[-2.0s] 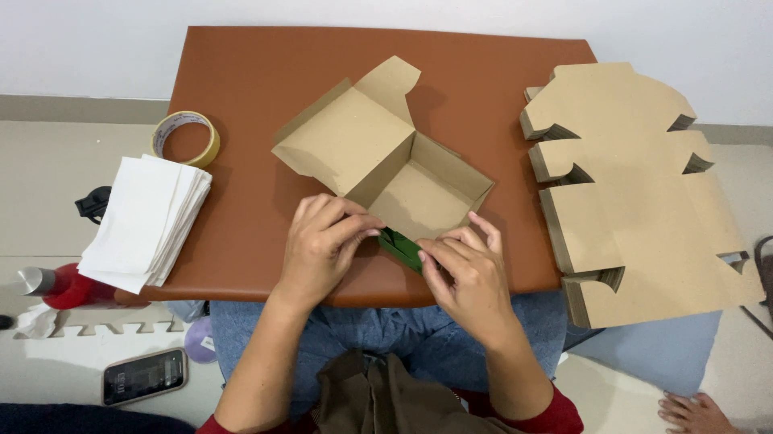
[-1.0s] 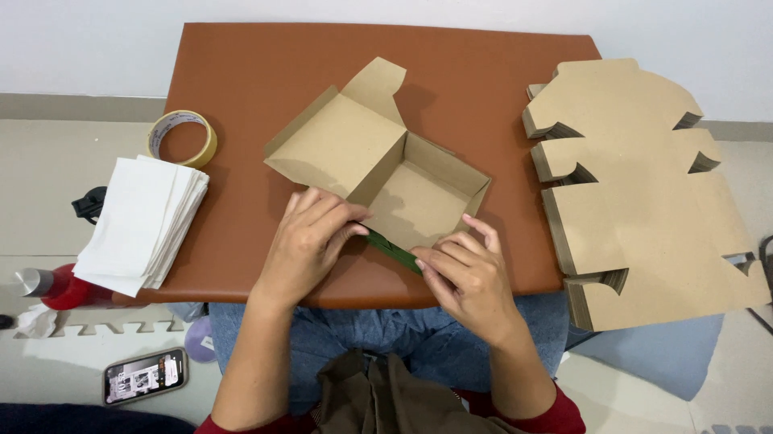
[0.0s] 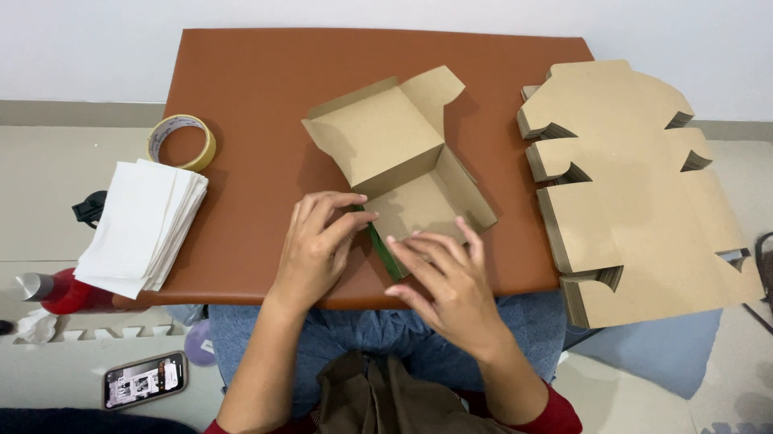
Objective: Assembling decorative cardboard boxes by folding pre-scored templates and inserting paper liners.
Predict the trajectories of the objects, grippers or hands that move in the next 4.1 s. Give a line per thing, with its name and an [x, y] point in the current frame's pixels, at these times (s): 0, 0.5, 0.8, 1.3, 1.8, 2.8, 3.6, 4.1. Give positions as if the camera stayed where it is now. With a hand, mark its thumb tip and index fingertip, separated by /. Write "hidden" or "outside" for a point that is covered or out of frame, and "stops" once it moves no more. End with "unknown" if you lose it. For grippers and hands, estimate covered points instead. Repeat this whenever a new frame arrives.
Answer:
white paper liner: [129, 227] [129, 227] [129, 227] [129, 227] [129, 227] [102, 215] [411, 192] [416, 204]
left hand: [364, 224]/[374, 219] [385, 265]/[391, 248] [376, 258]/[376, 245] [360, 236]/[356, 232] [169, 247]/[156, 235] [118, 245]/[90, 222] [376, 179]/[389, 166] [375, 178]/[386, 180]
right hand: [392, 281]/[394, 240] [447, 252]/[438, 250] [417, 251]/[406, 245] [436, 235]/[425, 227] [245, 250]/[231, 242] [127, 242]/[126, 240] [456, 196]/[449, 194] [440, 182]/[450, 196]

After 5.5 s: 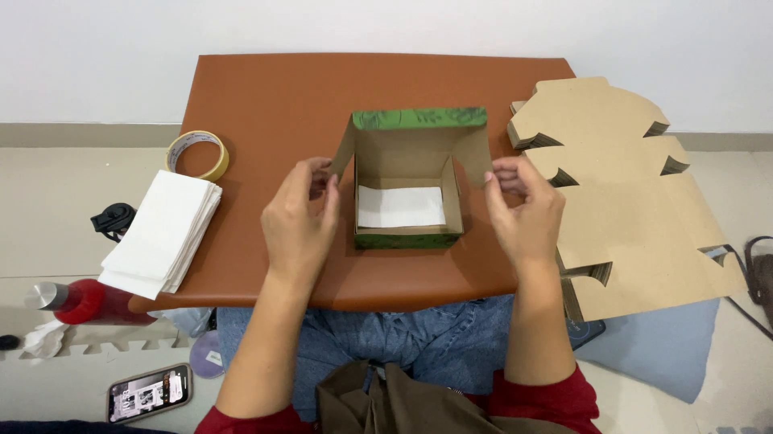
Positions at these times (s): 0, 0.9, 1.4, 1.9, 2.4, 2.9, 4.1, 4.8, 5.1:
green and brown floral cardboard box: [408, 183] [406, 200] stops
left hand: [332, 178]/[327, 162] [352, 216]/[342, 191] [349, 203]/[344, 189] [354, 218]/[349, 198] [353, 206]/[358, 170] [350, 225]/[366, 197] [360, 244]/[363, 237] [359, 241]/[360, 247] [352, 247]/[361, 246]
right hand: [489, 177]/[490, 169] [465, 214]/[467, 193] [468, 200]/[475, 177] [456, 217]/[459, 200] [464, 208]/[461, 167] [473, 226]/[452, 191] [466, 235]/[457, 227] stops

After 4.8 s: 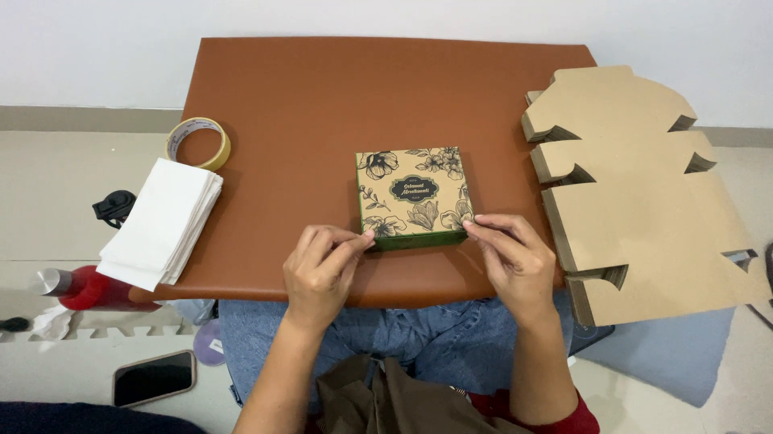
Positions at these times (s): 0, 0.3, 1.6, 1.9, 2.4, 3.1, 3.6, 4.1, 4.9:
green and brown floral cardboard box: [413, 197] [412, 193] [258, 53] [260, 49] [254, 51] stops
flat cardboard box template with green floral print: [635, 193] [635, 193] [635, 193] [635, 193] [635, 193] [635, 193] [635, 193] [620, 195] [614, 172]
left hand: [365, 234]/[366, 240] [358, 239]/[367, 238] [203, 80]/[205, 67] [203, 65]/[205, 60] [203, 72]/[198, 52] [435, 257]/[440, 223] [473, 266]/[477, 254] [599, 322]/[608, 275] [671, 260]/[673, 262]
right hand: [478, 231]/[466, 227] [477, 229]/[463, 225] [296, 67]/[283, 57] [291, 63]/[279, 54] [295, 87]/[276, 53] [462, 281]/[462, 245] [501, 307]/[499, 272] [668, 322]/[672, 302] [708, 286]/[706, 265]

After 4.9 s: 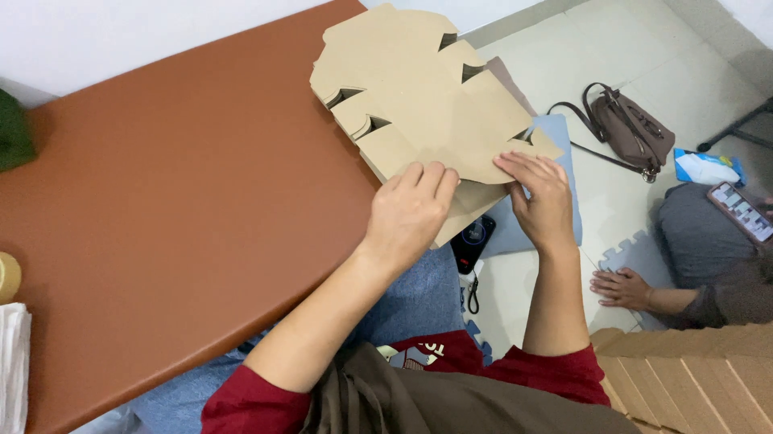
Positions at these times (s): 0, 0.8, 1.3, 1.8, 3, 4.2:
flat cardboard box template with green floral print: [423, 106] [316, 160] [238, 199] [248, 190] [252, 198] [252, 213]
left hand: [446, 178]/[447, 179] [254, 285]/[262, 270] [131, 352]/[139, 342] [144, 288]/[132, 277] [158, 293]/[130, 257] [184, 293]/[44, 265]
right hand: [505, 178]/[495, 162] [400, 221]/[381, 213] [321, 258]/[305, 257] [300, 227]/[305, 182] [213, 333]/[204, 271] [302, 255]/[295, 243]

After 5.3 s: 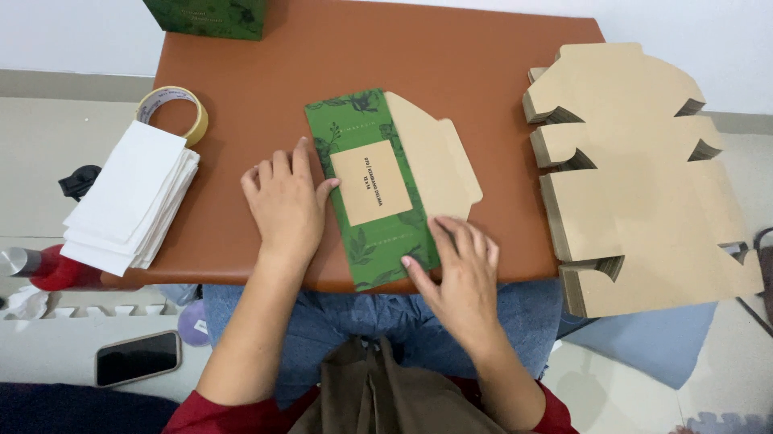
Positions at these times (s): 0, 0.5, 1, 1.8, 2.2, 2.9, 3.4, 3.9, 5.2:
flat cardboard box template with green floral print: [386, 187] [385, 194] [386, 194] [381, 191] [404, 196] [372, 201] [369, 196] [374, 198] [369, 207]
left hand: [338, 186]/[307, 144] [391, 216]/[360, 173] [395, 216]/[365, 171] [410, 230]/[407, 197] [396, 245]/[378, 195] [329, 242]/[308, 195] [337, 249]/[364, 213] [341, 247]/[367, 212] [329, 246]/[338, 195]
right hand: [401, 261]/[427, 221] [416, 258]/[456, 206] [421, 197]/[441, 163] [438, 254]/[456, 213] [451, 242]/[483, 201] [423, 204]/[429, 170] [375, 258]/[386, 222] [412, 219]/[417, 179] [448, 263]/[429, 235]

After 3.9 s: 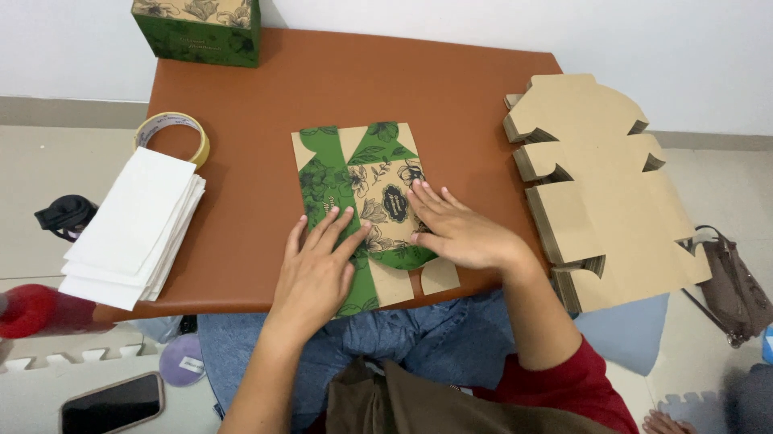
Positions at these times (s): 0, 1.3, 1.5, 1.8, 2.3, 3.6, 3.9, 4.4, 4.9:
flat cardboard box template with green floral print: [373, 215] [370, 224] [377, 205] [371, 174] [376, 157] [390, 166] stops
left hand: [343, 263]/[367, 229] [335, 263]/[342, 213] [337, 279]/[347, 231] [370, 281]/[390, 247] [371, 228]/[375, 172] [415, 292]/[421, 248] [414, 290]/[412, 254] [413, 285]/[414, 262] [380, 290]/[375, 251]
right hand: [411, 233]/[411, 196] [445, 273]/[426, 248] [480, 213]/[471, 211] [453, 132]/[454, 136] [449, 189]/[442, 168] [425, 306]/[438, 263] [428, 294]/[435, 254] [432, 256]/[434, 221] [419, 297]/[422, 265]

